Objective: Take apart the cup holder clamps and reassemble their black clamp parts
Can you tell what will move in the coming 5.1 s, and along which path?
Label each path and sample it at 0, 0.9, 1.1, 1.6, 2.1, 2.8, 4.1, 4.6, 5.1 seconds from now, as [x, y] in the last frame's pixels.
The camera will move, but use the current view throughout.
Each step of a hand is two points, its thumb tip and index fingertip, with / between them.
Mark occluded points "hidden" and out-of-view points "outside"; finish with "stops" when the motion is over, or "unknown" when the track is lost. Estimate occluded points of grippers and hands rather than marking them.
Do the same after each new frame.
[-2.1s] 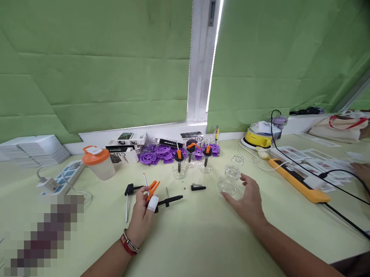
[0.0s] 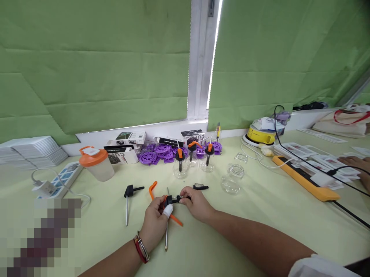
black sprayer head with metal spout: [168, 201] [168, 200] [168, 200] [167, 209] [167, 216] [168, 216] [167, 222] stops
orange trigger lever: [175, 219] [175, 219] [175, 219] [174, 232] [172, 239] [174, 242] [170, 236] stops
black plastic pump tube: [182, 199] [181, 198] [181, 198] [183, 205] [189, 210] stops
left hand: [173, 203]/[172, 198] [173, 203]/[171, 198] [173, 203]/[171, 198] [169, 214]/[167, 205] [173, 225]/[175, 203] [180, 227]/[178, 200] [183, 209]/[183, 186] [185, 210]/[185, 190] [180, 207]/[181, 189]
right hand: [182, 199]/[181, 197] [182, 199]/[181, 197] [182, 199]/[180, 197] [185, 207]/[184, 208] [192, 189]/[182, 184] [189, 191]/[180, 186] [189, 190]/[179, 189] [188, 188]/[184, 186] [186, 189]/[185, 188]

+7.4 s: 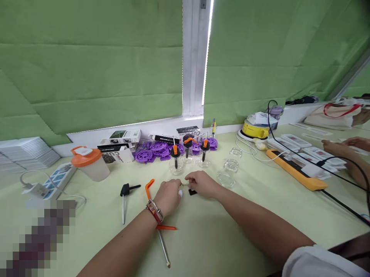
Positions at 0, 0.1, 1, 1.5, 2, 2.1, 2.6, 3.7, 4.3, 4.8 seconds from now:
black sprayer head with metal spout: [164, 246] [164, 246] [164, 246] [164, 246] [164, 246] [156, 210] [161, 209] [173, 244] [150, 200] [169, 171]
orange trigger lever: [166, 228] [166, 228] [166, 228] [166, 228] [166, 228] [165, 226] [166, 233] [162, 241] [139, 219] [136, 198]
metal coil spring: [185, 183] [189, 177] [191, 177] [194, 178] [194, 179] stops
thin metal piston rod: hidden hidden hidden hidden hidden hidden [173, 207] [172, 199] [157, 187] [161, 189]
left hand: [177, 191]/[181, 192] [177, 191]/[179, 191] [176, 196]/[178, 197] [175, 195]/[176, 197] [159, 199]/[154, 203] [160, 212]/[153, 213] [166, 218]/[165, 203] [169, 254]/[177, 247] [154, 209]/[153, 202] [138, 191]/[141, 190]
right hand: [191, 184]/[186, 184] [191, 179]/[186, 177] [190, 177]/[190, 176] [197, 176]/[195, 177] [190, 190]/[186, 183] [189, 190]/[186, 183] [176, 216]/[180, 220] [173, 193]/[176, 197] [159, 193]/[160, 200] [174, 175]/[174, 166]

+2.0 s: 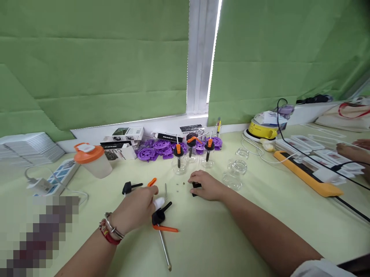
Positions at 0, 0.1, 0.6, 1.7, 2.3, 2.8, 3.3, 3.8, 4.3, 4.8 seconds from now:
black sprayer head with metal spout: [158, 218] [157, 213] [164, 211] [177, 250] [156, 200] [175, 171] [162, 190] [152, 211] [154, 213] [156, 212]
orange trigger lever: [166, 229] [167, 229] [168, 236] [164, 246] [140, 221] [138, 198] [139, 196] [140, 192] stops
thin metal piston rod: hidden hidden [176, 209] [175, 201] [161, 188] [164, 191] stops
left hand: [161, 199]/[155, 203] [161, 213]/[154, 214] [168, 219]/[167, 203] [169, 258]/[178, 251] [155, 209]/[154, 202] [139, 190]/[142, 189] [154, 194]/[155, 180] [159, 202]/[162, 197] [163, 210]/[168, 210] [165, 208]/[170, 210]
right hand: [192, 191]/[188, 183] [192, 191]/[188, 183] [178, 218]/[182, 221] [175, 193]/[178, 198] [160, 193]/[162, 201] [176, 175]/[177, 166] [167, 196]/[163, 180] [169, 183]/[169, 187] [174, 180]/[176, 185] [176, 182]/[177, 184]

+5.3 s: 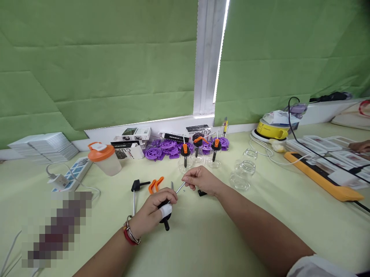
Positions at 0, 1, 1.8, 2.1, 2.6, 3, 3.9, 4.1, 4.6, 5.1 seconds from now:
black sprayer head with metal spout: [164, 211] [127, 198] [130, 203] hidden hidden hidden [118, 198] stops
clear spray bottle body: [185, 164] [185, 164] [185, 164] [185, 164] [185, 164] [185, 164] [162, 210] [153, 242] [163, 241] [161, 242]
black sprayer head with orange trigger: [185, 150] [185, 150] [185, 150] [185, 150] [185, 150] [185, 150] [145, 193] [148, 199] [161, 199] [161, 200]
left hand: [172, 205]/[176, 207] [125, 193]/[128, 194] [126, 186]/[130, 184] [132, 184]/[135, 179] [138, 184]/[140, 181] [137, 184]/[140, 180] [155, 195]/[146, 178] [157, 200]/[158, 187] [170, 200]/[171, 195] [170, 199]/[170, 195]
right hand: [184, 180]/[183, 182] [188, 190]/[189, 192] [194, 185]/[192, 189] [202, 187]/[199, 181] [208, 194]/[204, 184] [196, 161]/[198, 149] [155, 214]/[161, 201] [183, 185]/[181, 205] [189, 187]/[191, 194] [189, 188]/[191, 191]

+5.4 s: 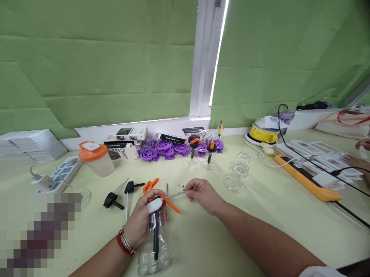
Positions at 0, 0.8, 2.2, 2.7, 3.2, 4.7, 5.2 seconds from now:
clear spray bottle body: [156, 245] [150, 240] [150, 233] [172, 212] [176, 208] [194, 211] [231, 191]
black sprayer head with orange trigger: [156, 202] [152, 199] [148, 195] [145, 198] [152, 205] [157, 214] [154, 209]
left hand: [163, 201]/[165, 195] [158, 193]/[163, 193] [152, 190]/[155, 188] [151, 192]/[153, 191] [156, 190]/[157, 198] [163, 196]/[157, 208] [158, 192]/[152, 204]
right hand: [184, 192]/[187, 192] [185, 190]/[183, 192] [187, 190]/[185, 194] [179, 208]/[177, 202] [186, 213]/[179, 194] [210, 219]/[197, 198] [230, 196]/[232, 184]

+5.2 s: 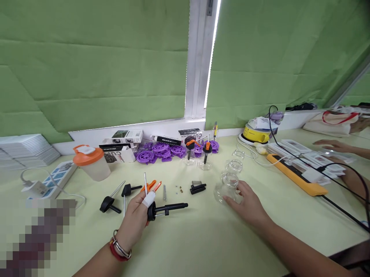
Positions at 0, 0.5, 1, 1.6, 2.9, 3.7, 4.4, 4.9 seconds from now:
clear spray bottle body: [227, 190] [217, 170] stops
black sprayer head with orange trigger: [152, 211] [153, 212] [154, 211] [168, 204] [169, 201] [169, 201] [168, 201] [165, 202]
left hand: [155, 193]/[150, 205] [157, 194]/[155, 205] [158, 193]/[156, 205] [173, 210]/[172, 201] [175, 204]/[175, 208] [175, 204]/[174, 209] [175, 204]/[175, 208] [172, 204]/[172, 206]
right hand: [226, 195]/[228, 183] [221, 175]/[229, 159] [181, 219]/[172, 204] [187, 200]/[188, 208] [184, 198]/[181, 197] stops

